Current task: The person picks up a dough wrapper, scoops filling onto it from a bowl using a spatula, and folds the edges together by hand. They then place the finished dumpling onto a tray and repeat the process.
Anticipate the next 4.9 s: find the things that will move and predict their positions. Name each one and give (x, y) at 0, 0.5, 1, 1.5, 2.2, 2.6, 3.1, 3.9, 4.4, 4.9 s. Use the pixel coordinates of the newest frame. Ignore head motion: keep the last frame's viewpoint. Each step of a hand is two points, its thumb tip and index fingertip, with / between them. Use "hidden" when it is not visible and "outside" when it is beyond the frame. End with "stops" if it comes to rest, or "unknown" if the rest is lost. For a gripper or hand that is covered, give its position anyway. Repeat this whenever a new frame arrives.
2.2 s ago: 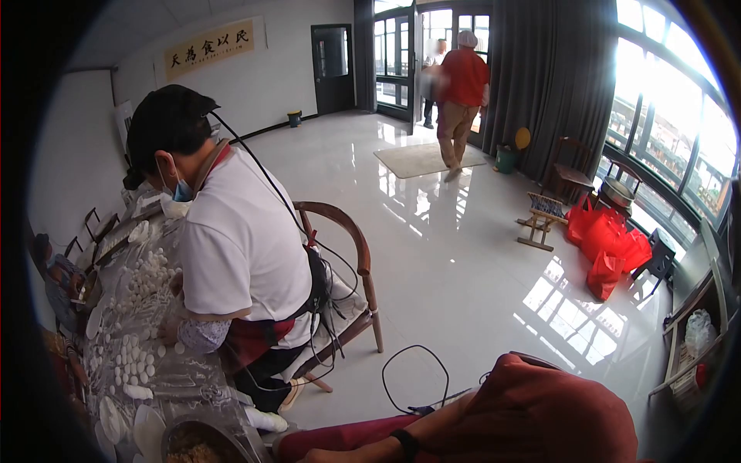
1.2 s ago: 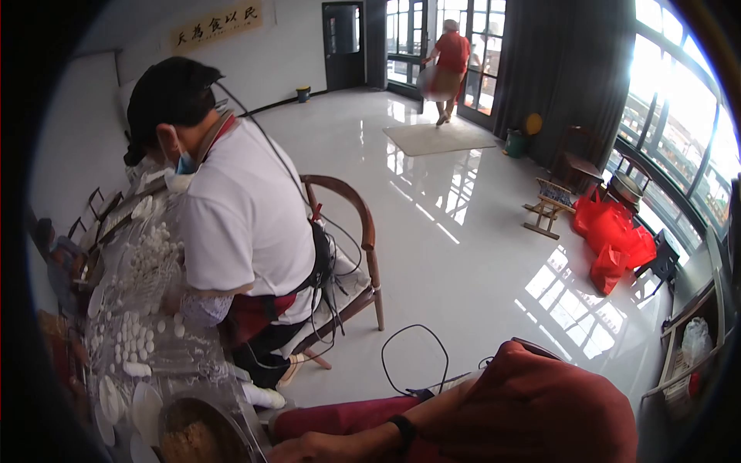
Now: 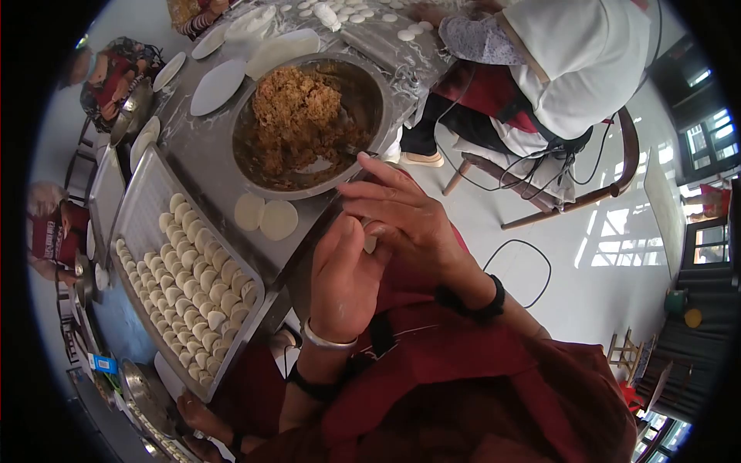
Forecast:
folded dumpling: (369, 241) (379, 223) (324, 257) (208, 292) (154, 237) (162, 238) (166, 242) (159, 243) stops
round dough wrapper: (278, 220) (278, 220) (278, 220) (278, 220) (278, 220) (278, 220) (278, 220) (274, 221) (270, 250) (270, 250)
left hand: (342, 216)/(375, 190) (352, 216)/(380, 186) (320, 267)/(327, 233) (210, 295)/(208, 275) (153, 238)/(156, 229) (162, 241)/(163, 231) (160, 247)/(163, 235) (288, 278)/(307, 269) (278, 257)/(299, 253) (267, 266)/(298, 265)
right hand: (367, 237)/(354, 200) (373, 227)/(367, 186) (378, 246)/(362, 210) (352, 235)/(341, 249) (347, 214)/(340, 225) (347, 211)/(339, 223) (343, 214)/(336, 224) (285, 239)/(268, 205) (300, 255)/(285, 241) (300, 250)/(295, 240)

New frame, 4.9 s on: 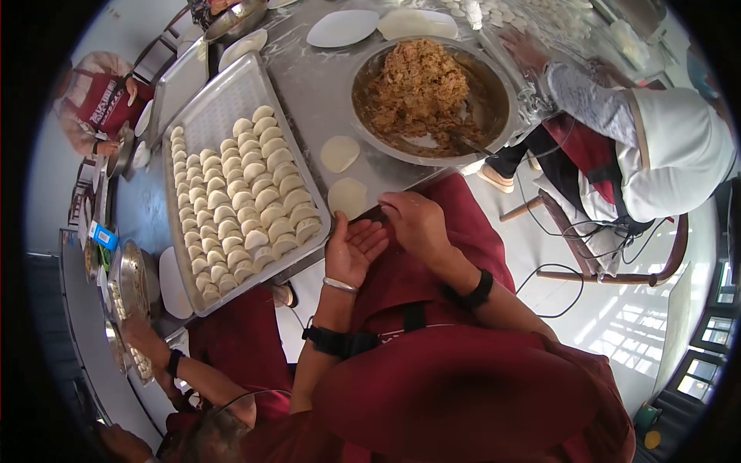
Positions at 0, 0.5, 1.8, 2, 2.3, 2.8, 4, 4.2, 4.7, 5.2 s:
round dough wrapper: (347, 198) (353, 228) (401, 237) (399, 236) (399, 237) (392, 227) (359, 153) (359, 155) (361, 177) (356, 179)
metal filling spatula: (475, 146) (475, 146) (463, 113) (451, 116) (437, 120) (428, 122) (388, 157) (382, 165) (418, 168) (428, 122)
left hand: (338, 212)/(367, 224) (338, 218)/(357, 215) (404, 237)/(410, 225) (400, 236)/(406, 225) (402, 236)/(408, 224) (392, 226)/(400, 211) (317, 144)/(349, 130) (313, 146)/(349, 132) (318, 169)/(351, 150) (316, 170)/(352, 158)
right hand: (384, 210)/(383, 199) (353, 216)/(346, 207) (478, 102)/(475, 104) (467, 99)/(467, 103) (458, 99)/(454, 106) (442, 101)/(442, 109) (430, 184)/(419, 165) (430, 203)/(417, 186) (467, 141)/(453, 144) (440, 111)/(438, 108)

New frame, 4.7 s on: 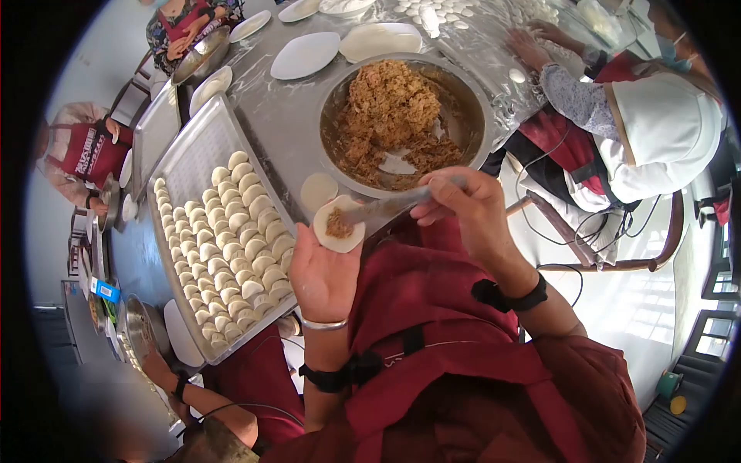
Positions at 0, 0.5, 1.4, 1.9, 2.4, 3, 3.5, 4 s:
round dough wrapper: (339, 225) (336, 223) (346, 215) (342, 202) (331, 210) (345, 216) (348, 229) (359, 230)
metal filling spatula: (396, 204) (402, 148) (401, 174) (387, 191) (371, 207) (407, 190) (393, 215) (419, 207)
left hand: (295, 225)/(326, 199) (295, 223)/(329, 203) (309, 214)/(333, 195) (309, 196)/(324, 179) (298, 206)/(315, 188) (307, 214)/(330, 195) (306, 226)/(342, 202) (313, 227)/(351, 204)
right hand: (441, 176)/(427, 178) (411, 141)/(408, 138) (415, 176)/(414, 174) (423, 194)/(413, 187) (410, 221)/(405, 208) (437, 185)/(430, 180) (433, 196)/(421, 198) (465, 190)/(454, 190)

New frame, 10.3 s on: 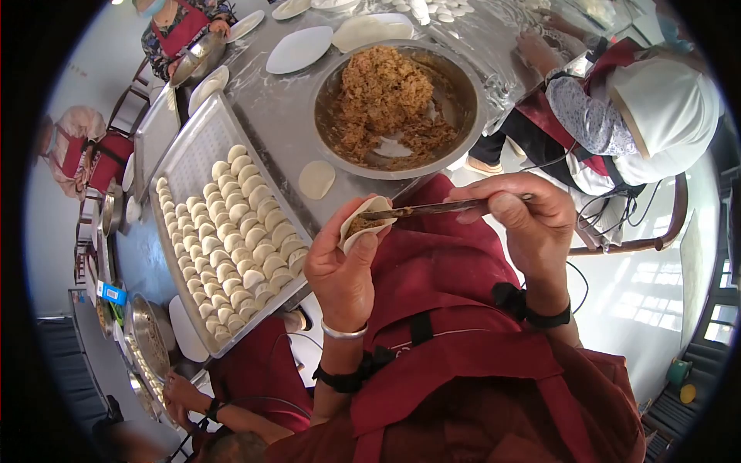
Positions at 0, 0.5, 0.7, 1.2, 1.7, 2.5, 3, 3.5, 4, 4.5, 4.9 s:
round dough wrapper: (366, 223) (362, 221) (363, 217) (364, 193) (386, 204) (398, 213) (397, 223) (392, 225) (397, 234) (392, 215) (397, 224)
metal filling spatula: (438, 208) (451, 190) (444, 137) (444, 146) (445, 155) stops
left hand: (370, 231)/(359, 198) (365, 229)/(355, 198) (364, 227)/(356, 199) (361, 202)/(356, 170) (382, 217)/(371, 178) (395, 221)/(388, 183) (404, 224)/(396, 195) (399, 227)/(394, 198) (408, 239)/(394, 189) (385, 227)/(385, 190) (405, 237)/(387, 193)
right hand: (501, 194)/(481, 184) (498, 179)/(482, 170) (468, 149)/(465, 137) (416, 208)/(418, 165) (401, 217)/(403, 183) (412, 223)/(414, 189) (416, 218)/(419, 206) (408, 231)/(412, 209) (417, 231)/(414, 212) (411, 225)/(414, 201) (415, 223)/(419, 211)

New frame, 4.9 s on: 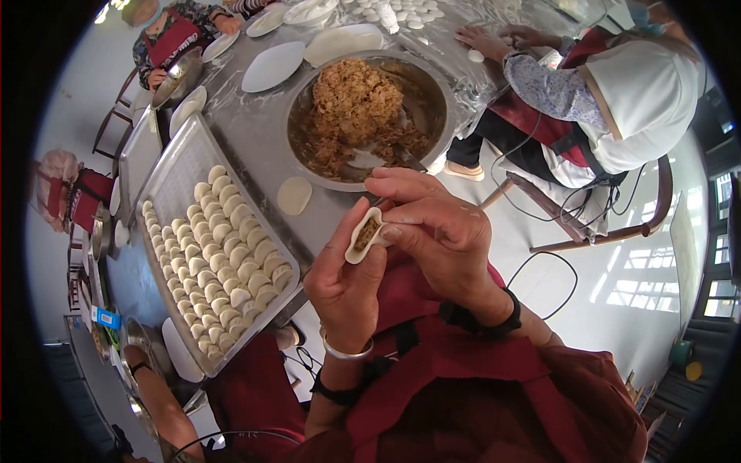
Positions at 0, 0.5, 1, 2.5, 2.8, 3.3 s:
round dough wrapper: (365, 235) (367, 237) (374, 237) (371, 254) (374, 251) (372, 239)
left hand: (374, 247)/(354, 205) (373, 244)/(364, 202) (384, 241)/(362, 196) (367, 261)/(368, 214) (346, 243)/(373, 208) (353, 243)/(365, 201)
right hand: (382, 233)/(384, 220) (376, 242)/(373, 221) (378, 247)/(375, 218) (378, 265)/(369, 234) (378, 266)/(363, 218) (372, 247)/(365, 207)

